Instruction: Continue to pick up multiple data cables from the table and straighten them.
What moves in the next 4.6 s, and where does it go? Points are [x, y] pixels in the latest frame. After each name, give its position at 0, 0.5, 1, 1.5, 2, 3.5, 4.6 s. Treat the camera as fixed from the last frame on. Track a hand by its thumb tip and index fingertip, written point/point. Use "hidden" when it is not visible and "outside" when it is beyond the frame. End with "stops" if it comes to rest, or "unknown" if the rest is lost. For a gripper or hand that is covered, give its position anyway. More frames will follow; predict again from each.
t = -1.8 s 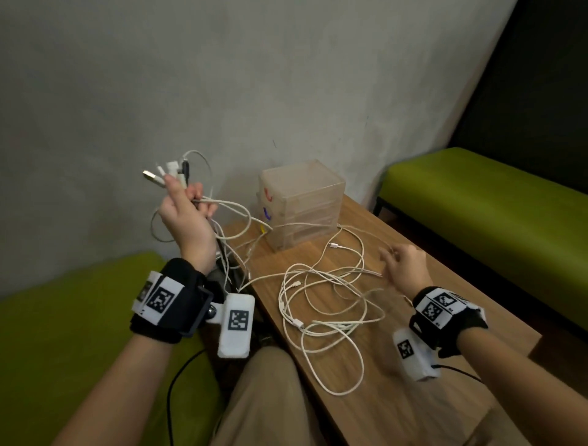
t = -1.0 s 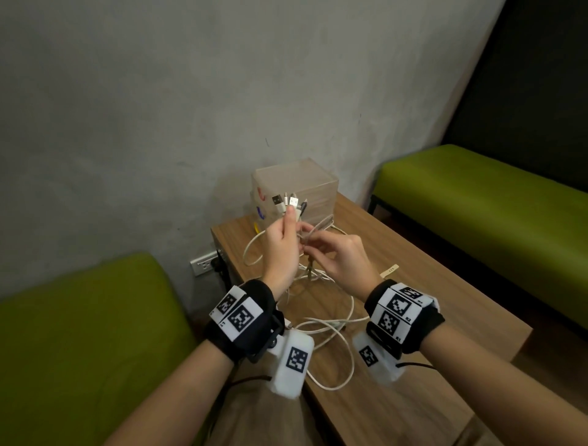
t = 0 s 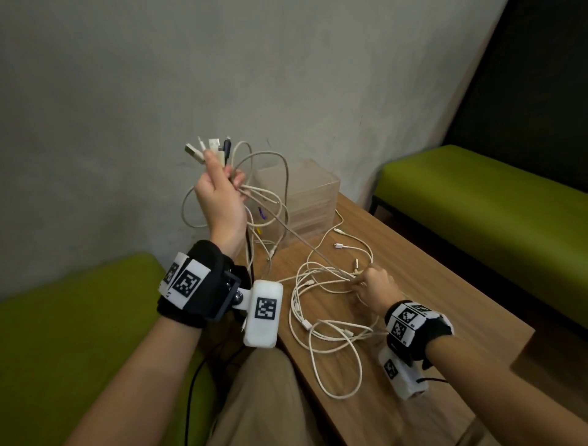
bundle of data cables: [218, 164] [317, 236] [322, 245] [330, 251] [310, 236] [261, 190] [224, 219]
beige data cable: [308, 244] hidden hidden hidden hidden [314, 243] [259, 264]
white data cable: [326, 331] [326, 331] [326, 331] [326, 331] [326, 331] [326, 331] [323, 307]
left hand: [207, 151]/[231, 173] [321, 227]/[334, 252] [324, 236]/[334, 257] [332, 243]/[335, 262] [315, 229]/[320, 246] [261, 180]/[275, 203] [226, 208]/[231, 241]
right hand: [353, 283]/[349, 280] [346, 264]/[345, 258] [344, 279]/[344, 265] [346, 279]/[350, 270] [347, 281]/[356, 281] [348, 302]/[345, 302] [347, 292]/[355, 290]

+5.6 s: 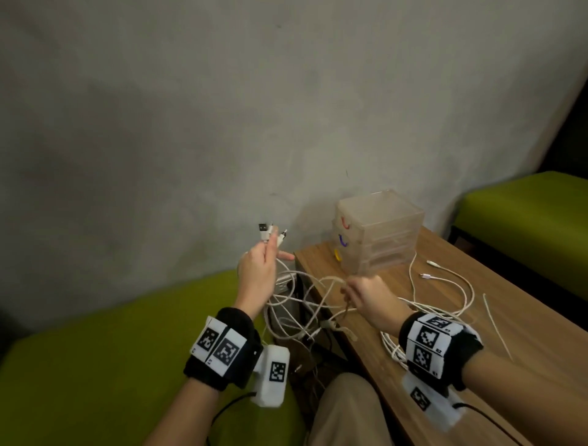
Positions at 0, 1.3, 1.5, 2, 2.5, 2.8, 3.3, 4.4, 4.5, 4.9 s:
bundle of data cables: [272, 239] [305, 251] [302, 231] [314, 235] [303, 218] [320, 214] [353, 231] [374, 242] [369, 236] [290, 194]
beige data cable: [331, 280] [345, 298] [314, 295] hidden hidden hidden hidden hidden hidden hidden
white data cable: [404, 322] [404, 322] [404, 322] [404, 322] [404, 322] [404, 322] [422, 311] [418, 343] [422, 346] [390, 282]
left hand: [276, 230]/[290, 257] [311, 243]/[307, 270] [303, 227]/[308, 260] [315, 230]/[320, 259] [308, 219]/[318, 236] [324, 216]/[337, 224] [356, 234]/[371, 245] [382, 250]/[386, 260] [377, 243]/[385, 254] [301, 193]/[315, 207]
right hand: [341, 286]/[342, 295] [360, 260]/[355, 279] [321, 293]/[315, 308] [324, 290]/[317, 268] [327, 287]/[325, 272] [311, 310]/[313, 316] [354, 344]/[340, 325] [384, 273]/[378, 272] [382, 278]/[381, 285] [421, 317]/[423, 327]

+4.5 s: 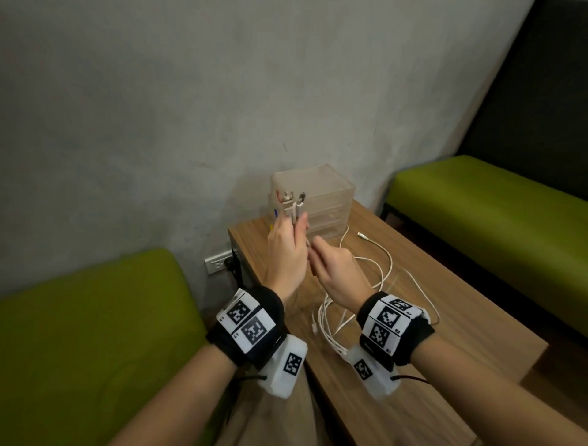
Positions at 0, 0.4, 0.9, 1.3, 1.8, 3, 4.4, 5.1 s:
bundle of data cables: [293, 207] [200, 156] [334, 245] [293, 207] [297, 198] [278, 189] [282, 202] [181, 200]
white data cable: [329, 313] [303, 252] [342, 298] [340, 250] [343, 236] [327, 240] [306, 261] [223, 290]
left hand: [301, 214]/[309, 225] [213, 155]/[231, 173] [349, 255]/[340, 253] [299, 213]/[301, 223] [308, 201]/[309, 207] [295, 186]/[299, 200] [296, 206]/[285, 222] [207, 197]/[204, 205]
right hand: [306, 250]/[307, 257] [345, 286]/[347, 295] [340, 256]/[334, 259] [355, 275]/[355, 284] [337, 268]/[336, 274] [347, 285]/[348, 293] [356, 281]/[362, 292] [262, 267]/[263, 279]

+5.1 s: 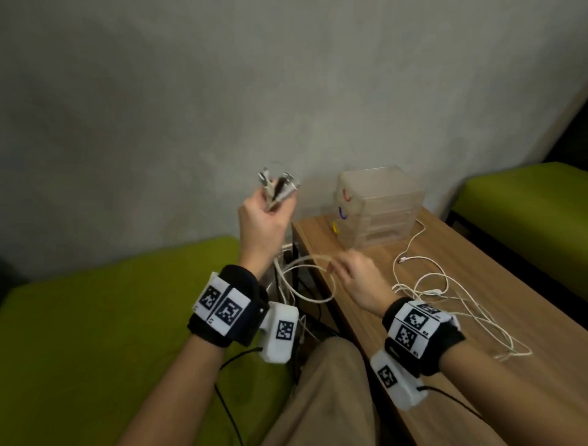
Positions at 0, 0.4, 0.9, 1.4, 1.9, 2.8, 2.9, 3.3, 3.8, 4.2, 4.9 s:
bundle of data cables: [276, 190] [279, 191] [295, 213] [386, 238] [405, 242] [401, 238] [403, 239] [396, 208] [336, 141] [386, 164] [393, 194]
white data cable: [312, 271] [290, 290] [307, 319] hidden hidden hidden hidden hidden hidden hidden hidden
white data cable: [450, 303] [450, 303] [450, 303] [450, 303] [432, 311] [450, 292] [451, 294] [439, 283] [414, 248] [472, 289] [458, 241]
left hand: [297, 190]/[295, 196] [288, 194]/[289, 205] [303, 216]/[309, 231] [392, 240]/[400, 241] [410, 247]/[419, 256] [410, 244]/[408, 237] [411, 245]/[412, 238] [399, 211]/[414, 217] [347, 141]/[356, 145] [392, 167]/[402, 173] [420, 213]/[410, 196]
right hand: [331, 260]/[331, 271] [301, 277]/[296, 248] [305, 283]/[297, 258] [412, 226]/[398, 218] [441, 293]/[432, 291] [414, 232]/[428, 223] [415, 230]/[431, 223] [398, 274]/[393, 280] [433, 304]/[429, 302] [389, 250]/[380, 247] [421, 243]/[416, 252]

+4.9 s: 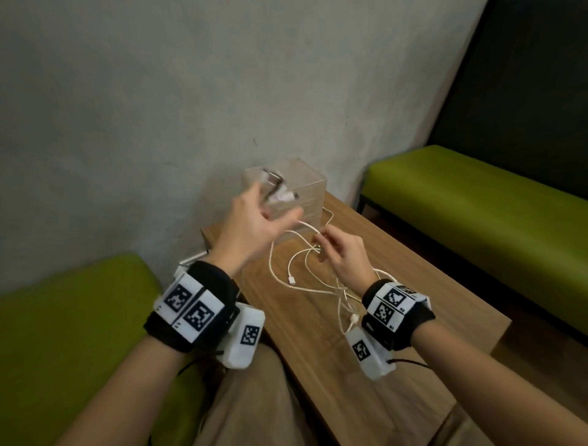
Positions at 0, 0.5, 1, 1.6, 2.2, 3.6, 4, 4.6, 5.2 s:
bundle of data cables: [276, 189] [249, 188] [291, 212] [193, 161] [114, 181] [180, 231] [204, 224] [275, 209] [278, 218]
white data cable: [308, 239] [306, 223] [327, 228] [276, 221] [163, 204] [118, 409] [173, 358] hidden hidden
white data cable: [308, 262] [308, 262] [308, 262] [308, 262] [308, 262] [308, 262] [308, 262] [337, 266] [336, 252]
left hand: [303, 207]/[293, 190] [267, 192]/[265, 203] [317, 213]/[311, 223] [209, 140]/[226, 152] [138, 159]/[159, 169] [190, 233]/[201, 241] [216, 229]/[221, 232] [282, 213]/[290, 220] [285, 221]/[291, 236]
right hand: [317, 234]/[314, 244] [325, 258]/[332, 274] [328, 232]/[319, 245] [323, 265]/[331, 281] [233, 290]/[234, 291] [186, 306]/[189, 289] [208, 273]/[203, 253] [307, 289]/[294, 282] [301, 270]/[303, 272]

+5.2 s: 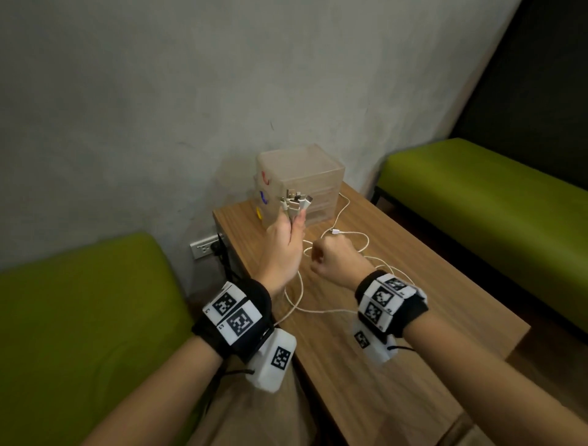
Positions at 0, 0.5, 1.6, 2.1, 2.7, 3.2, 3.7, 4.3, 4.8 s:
bundle of data cables: [295, 204] [308, 212] [276, 149] [317, 218] [295, 178] [256, 158] [337, 231] [272, 178] [227, 148]
white data cable: [354, 244] [338, 277] [322, 242] [346, 241] [331, 231] [301, 255] [353, 306] [333, 247] [329, 217]
left hand: [301, 208]/[307, 224] [314, 215]/[311, 198] [291, 155]/[292, 161] [329, 229]/[322, 236] [301, 183]/[299, 201] [268, 165]/[265, 143] [352, 243]/[346, 244] [290, 177]/[286, 187] [251, 142]/[248, 155]
right hand: [314, 260]/[315, 262] [314, 221]/[321, 199] [333, 257]/[335, 273] [338, 239]/[338, 259] [325, 249]/[321, 259] [335, 265]/[340, 277] [345, 249]/[337, 253] [354, 263]/[356, 281] [355, 271]/[350, 279]

